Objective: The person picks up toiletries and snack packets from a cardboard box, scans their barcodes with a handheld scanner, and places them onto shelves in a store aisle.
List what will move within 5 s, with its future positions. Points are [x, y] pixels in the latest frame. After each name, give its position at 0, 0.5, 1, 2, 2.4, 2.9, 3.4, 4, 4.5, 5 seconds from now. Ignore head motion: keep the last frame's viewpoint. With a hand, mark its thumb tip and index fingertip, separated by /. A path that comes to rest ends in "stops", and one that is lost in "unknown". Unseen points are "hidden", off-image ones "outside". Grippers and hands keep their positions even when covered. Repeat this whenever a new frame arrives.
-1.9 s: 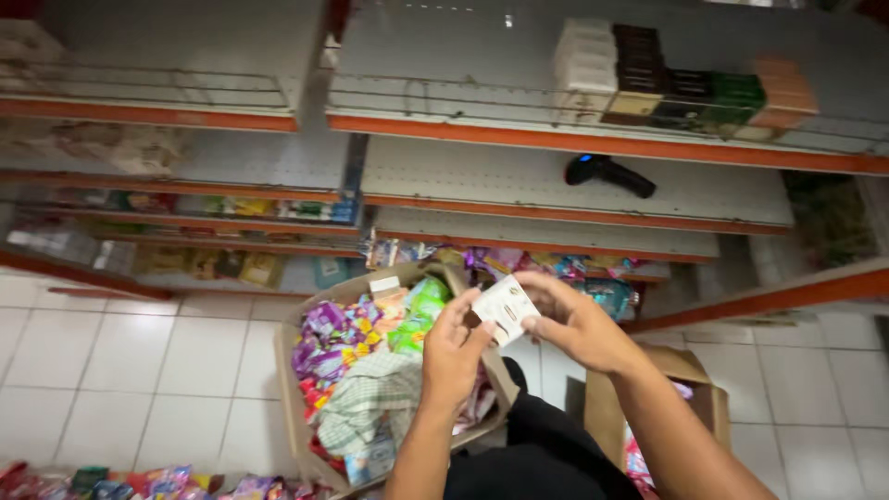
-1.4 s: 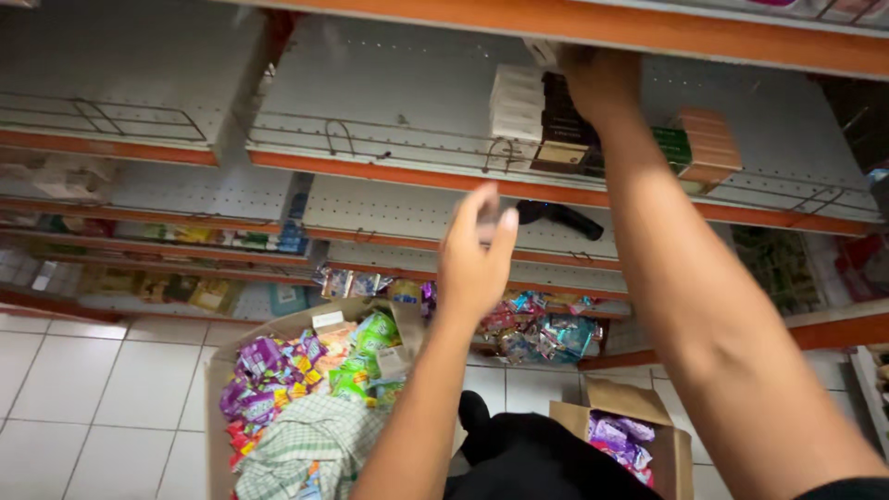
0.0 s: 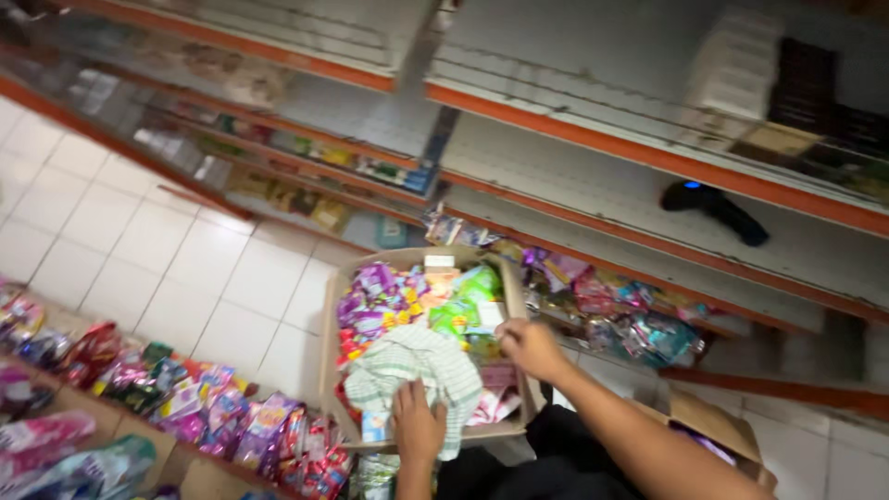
small white soap box: [489, 315] [474, 300] [448, 369] hidden hidden [425, 346] [416, 353] [427, 363] [414, 385] [333, 324]
green and white checked cloth: [413, 378] [399, 400] [384, 370] [410, 357] [419, 358] [441, 374] [442, 371] [475, 370] [473, 384] [399, 387]
left hand: [442, 396]/[418, 368] [383, 438]/[387, 437] [414, 394]/[407, 367] [388, 355]/[387, 338] [398, 342]/[387, 325] [399, 369]/[413, 353] [379, 378]/[390, 354] [422, 367]/[422, 353] [412, 378]/[418, 362] [322, 331]/[332, 312]
right hand: [503, 332]/[499, 323] [476, 329]/[473, 316] [449, 388]/[453, 347] [410, 362]/[419, 335] [416, 341]/[422, 322] [450, 326]/[434, 325] [441, 333]/[432, 325] [489, 324]/[466, 318] [480, 313]/[456, 324] [370, 405]/[379, 367]

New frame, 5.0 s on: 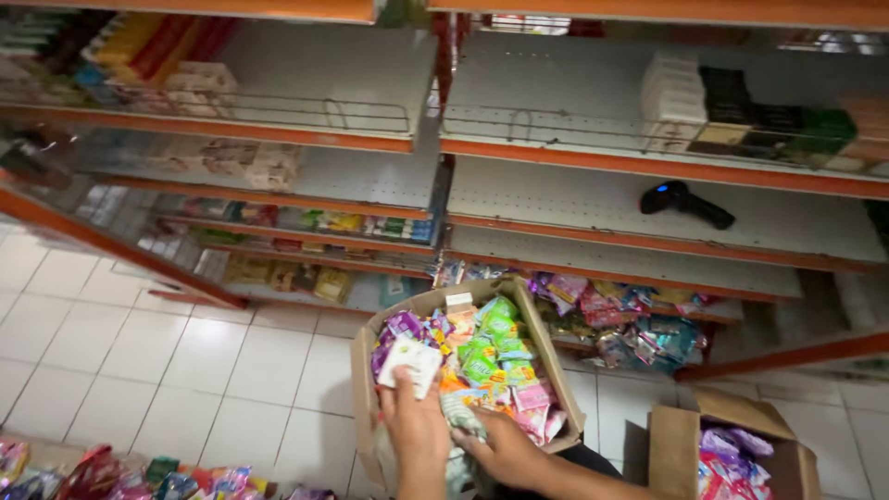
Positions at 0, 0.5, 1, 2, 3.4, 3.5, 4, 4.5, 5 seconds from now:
small white soap box: [410, 365] [511, 351] [615, 247] [682, 41] hidden hidden hidden hidden hidden
small white soap box: [458, 301] [458, 301] [458, 301] [458, 301] [458, 301] [458, 327] [454, 320] [448, 397] [457, 396]
green and white checked cloth: [463, 437] [443, 459] [443, 459] hidden [468, 478] [478, 492] [464, 492] [479, 437] [460, 353]
left hand: [402, 373]/[405, 356] [491, 355]/[500, 331] [579, 314]/[569, 295] [722, 38]/[662, 40] [470, 487]/[458, 473] [457, 497]/[446, 489] outside/[417, 491] [445, 390]/[455, 385] [460, 382]/[450, 356]
right hand: [459, 441]/[457, 403] [544, 350]/[534, 331] [627, 262]/[626, 232] [697, 48]/[700, 36] [479, 347]/[476, 328] [471, 340]/[468, 314] [463, 330]/[469, 316] [471, 410]/[462, 378] [480, 376]/[468, 350]

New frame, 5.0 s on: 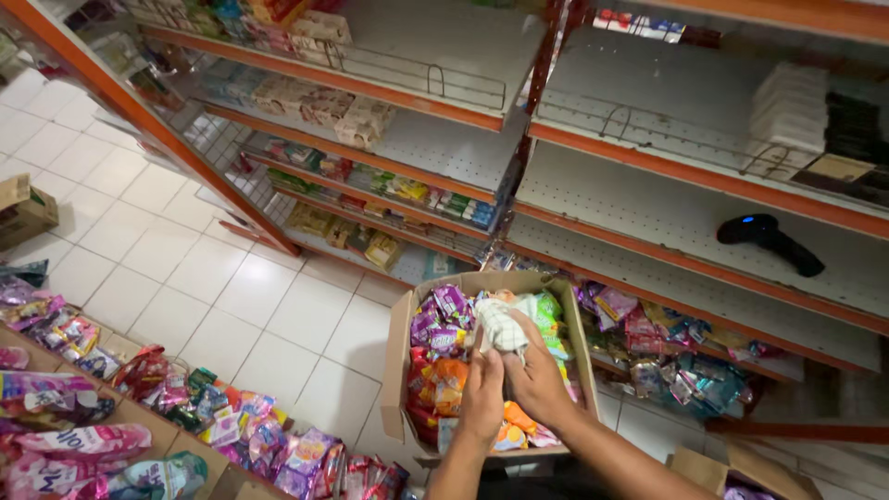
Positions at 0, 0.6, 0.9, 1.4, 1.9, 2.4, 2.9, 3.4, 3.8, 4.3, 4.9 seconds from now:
small white soap box: [496, 365] [513, 363] [524, 362] [458, 339] [475, 355] [449, 320] [487, 326] [655, 313] [823, 257] outside outside
green and white checked cloth: [500, 328] [511, 333] [530, 331] [541, 363] [505, 321] [501, 301] [496, 397] [496, 397] [496, 397] hidden hidden
left hand: [496, 354]/[490, 328] [518, 373]/[513, 349] [528, 369]/[520, 345] [467, 351]/[456, 324] [485, 364]/[482, 356] [456, 334]/[451, 314] [464, 318]/[479, 307] [601, 318]/[613, 331] [714, 274]/[717, 270] [797, 146]/[810, 108] [803, 150]/[814, 129]
right hand: [517, 353]/[510, 326] [518, 379]/[503, 352] [545, 319]/[523, 317] [547, 345]/[533, 338] [509, 343]/[501, 338] [499, 369]/[491, 342] [521, 374]/[523, 331] [658, 328]/[649, 305] [811, 284]/[806, 264] outside outside

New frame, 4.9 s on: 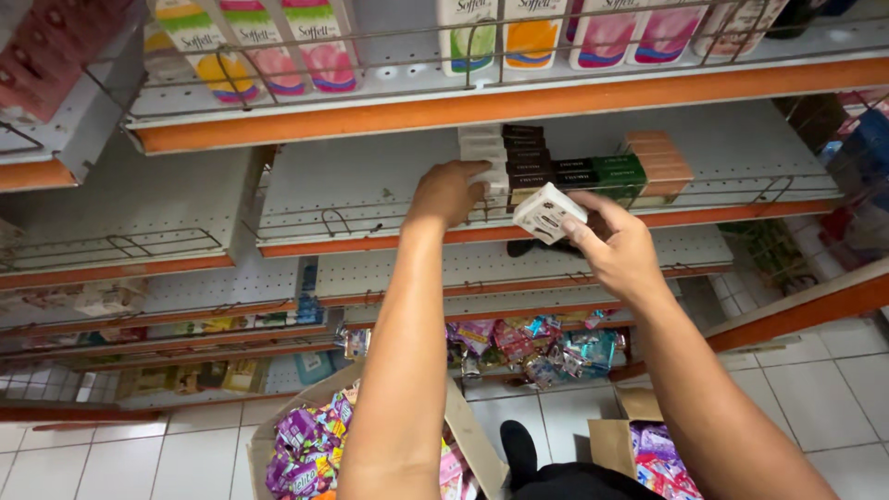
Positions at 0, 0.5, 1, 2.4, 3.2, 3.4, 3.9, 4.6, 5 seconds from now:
small white soap box: [550, 214] [524, 173] [529, 164] hidden hidden hidden hidden hidden hidden
left hand: [487, 187]/[490, 163] [471, 189]/[485, 144] [475, 192]/[484, 144] [487, 182]/[477, 169] [492, 192]/[472, 167] [490, 193]/[468, 172] [492, 188]/[469, 169] [493, 172]/[474, 159] [499, 175]/[467, 168]
right hand: [568, 224]/[568, 201] [540, 180]/[543, 157] [543, 173]/[547, 150] [523, 194]/[523, 126] [559, 190]/[541, 137] [549, 193]/[531, 139] [515, 147]/[513, 113] [507, 177]/[498, 125] [509, 158]/[502, 111]

